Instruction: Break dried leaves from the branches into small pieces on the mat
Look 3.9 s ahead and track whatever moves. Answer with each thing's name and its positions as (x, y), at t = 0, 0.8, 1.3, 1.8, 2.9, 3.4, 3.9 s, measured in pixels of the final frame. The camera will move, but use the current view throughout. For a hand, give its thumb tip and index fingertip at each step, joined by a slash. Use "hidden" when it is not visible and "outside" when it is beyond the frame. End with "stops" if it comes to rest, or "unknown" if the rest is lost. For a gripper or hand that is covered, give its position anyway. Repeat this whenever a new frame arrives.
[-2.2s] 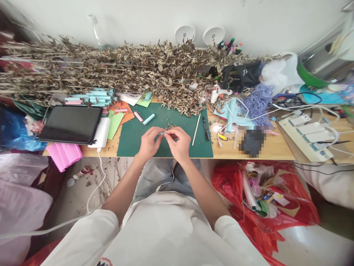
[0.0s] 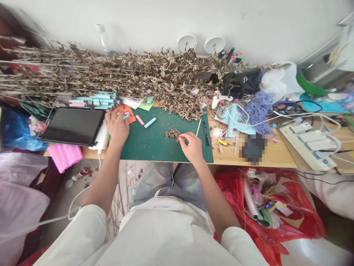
light blue paper tube: (126, 117) (127, 127) stops
light blue paper tube: (150, 123) (160, 125) (166, 133) (170, 120) (172, 119) stops
left hand: (130, 119)/(128, 113) (162, 128)/(160, 125) (168, 134)/(165, 131) (172, 123)/(170, 120) (175, 121)/(175, 118) stops
right hand: (181, 138)/(178, 138) (177, 137)/(177, 130) (178, 135)/(176, 135) (181, 122)/(181, 122) (176, 117)/(173, 118) (174, 118)/(174, 113) (178, 117)/(174, 117)

